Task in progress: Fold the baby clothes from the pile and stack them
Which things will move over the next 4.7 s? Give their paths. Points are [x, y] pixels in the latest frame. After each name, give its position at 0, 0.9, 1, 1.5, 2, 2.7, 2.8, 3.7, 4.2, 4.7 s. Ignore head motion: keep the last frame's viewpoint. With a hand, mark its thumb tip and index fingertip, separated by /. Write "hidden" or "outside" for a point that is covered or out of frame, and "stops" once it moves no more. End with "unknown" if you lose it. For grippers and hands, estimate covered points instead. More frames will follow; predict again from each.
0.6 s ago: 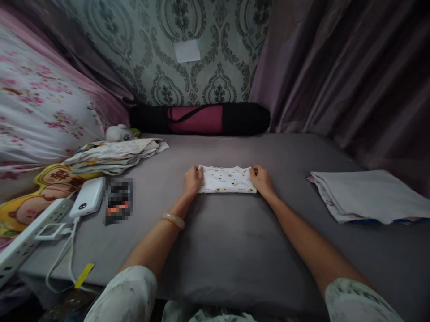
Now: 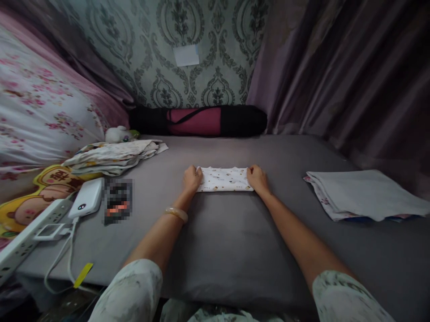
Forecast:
left hand: [199, 168]/[198, 172] [221, 179]/[220, 171] [222, 179]/[220, 171] [222, 179]/[218, 170] [217, 179]/[211, 170] [209, 178]/[201, 170] [208, 177]/[202, 170] [204, 174]/[202, 169] [200, 174]/[201, 167] [189, 168]/[189, 163]
right hand: [249, 169]/[249, 170] [224, 183]/[221, 172] [224, 183]/[221, 172] [225, 181]/[224, 172] [228, 180]/[228, 170] [235, 177]/[241, 169] [235, 177]/[241, 169] [220, 178]/[221, 169] [211, 177]/[213, 168] [203, 177]/[206, 168]

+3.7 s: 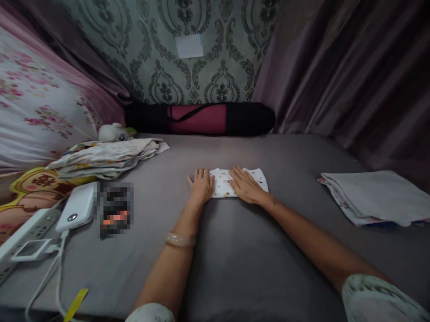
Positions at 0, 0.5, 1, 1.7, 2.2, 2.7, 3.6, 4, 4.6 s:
left hand: [213, 176]/[209, 170] [208, 176]/[208, 168] [195, 170]/[194, 164] [190, 170]/[192, 165] [213, 172]/[217, 164] [228, 182]/[223, 172] [221, 179]/[214, 170] [213, 171]/[215, 170] [212, 174]/[213, 172]
right hand: [231, 181]/[230, 170] [221, 180]/[221, 170] [212, 180]/[214, 169] [197, 184]/[200, 171] [223, 179]/[222, 167] [233, 183]/[231, 173] [243, 178]/[249, 170] [256, 172]/[250, 173] [255, 173]/[251, 170]

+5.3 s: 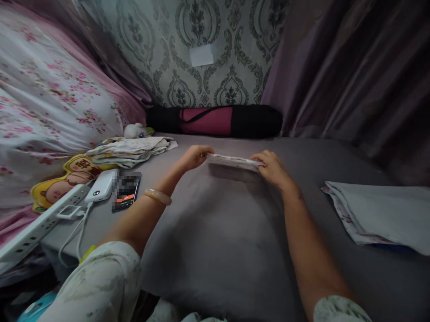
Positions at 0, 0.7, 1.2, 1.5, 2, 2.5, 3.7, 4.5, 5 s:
white baby top with dark speckles: [234, 162] [230, 178] stops
left hand: [205, 157]/[213, 155] [204, 179]/[212, 180] [229, 174]/[231, 165] [230, 175]/[230, 166] [229, 173]/[228, 166] [228, 174]/[225, 165] [211, 164]/[211, 160] [208, 163]/[209, 160] [198, 158]/[201, 157]
right hand: [260, 166]/[249, 160] [244, 186]/[243, 183] [231, 177]/[231, 165] [231, 178]/[231, 167] [233, 176]/[234, 167] [238, 176]/[240, 167] [225, 173]/[227, 165] [214, 171]/[218, 164] [204, 170]/[209, 162]

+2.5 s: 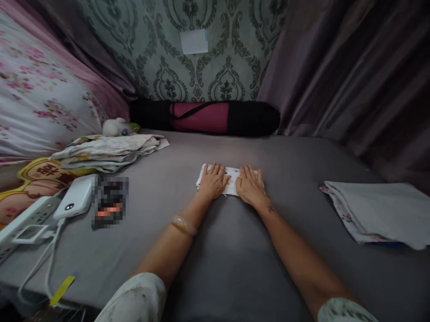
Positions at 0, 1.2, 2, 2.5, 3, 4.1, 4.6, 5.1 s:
left hand: [229, 175]/[225, 166] [210, 165]/[209, 160] [207, 163]/[207, 160] [195, 158]/[198, 156] [192, 157]/[198, 160] [219, 174]/[213, 166] [206, 170]/[201, 167] unknown
right hand: [239, 178]/[241, 168] [226, 175]/[227, 165] [213, 173]/[217, 164] [203, 172]/[207, 162] [200, 171]/[203, 161] [235, 178]/[238, 169] [259, 170]/[257, 168] [254, 183]/[258, 183]

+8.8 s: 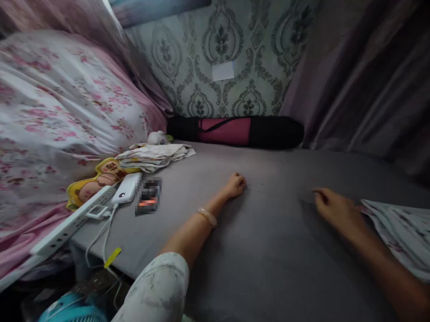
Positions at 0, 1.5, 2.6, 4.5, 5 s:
cream long-sleeve baby shirt with pastel print: [153, 151] [152, 142] [224, 161] [265, 136] [274, 143]
left hand: [243, 185]/[245, 186] [140, 133]/[143, 132] [215, 85]/[219, 100] [224, 103]/[223, 106] [229, 97]/[228, 100]
right hand: [316, 195]/[309, 190] [238, 191]/[237, 195] [277, 162]/[248, 165] [326, 105]/[316, 110] [320, 99]/[320, 104]

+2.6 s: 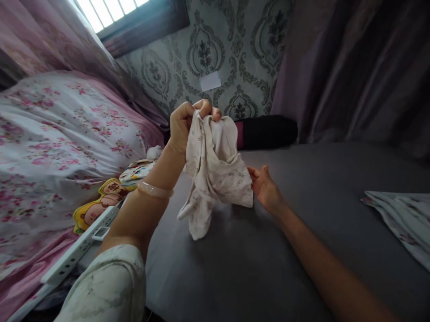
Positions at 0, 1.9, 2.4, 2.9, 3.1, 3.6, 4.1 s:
cream long-sleeve baby shirt with pastel print: [214, 170] [244, 144] [256, 148] [245, 158] [248, 158] [245, 164] [249, 235]
left hand: [193, 100]/[199, 113] [200, 118]/[202, 119] [207, 110]/[208, 112] [203, 115]/[204, 123] [203, 120]/[206, 128] [196, 124]/[199, 132] [163, 134]/[174, 126]
right hand: [267, 164]/[241, 170] [296, 107]/[291, 111] [291, 100]/[295, 104] [281, 107]/[283, 115] [284, 109]/[285, 114] [289, 107]/[288, 111] [378, 113]/[365, 114]

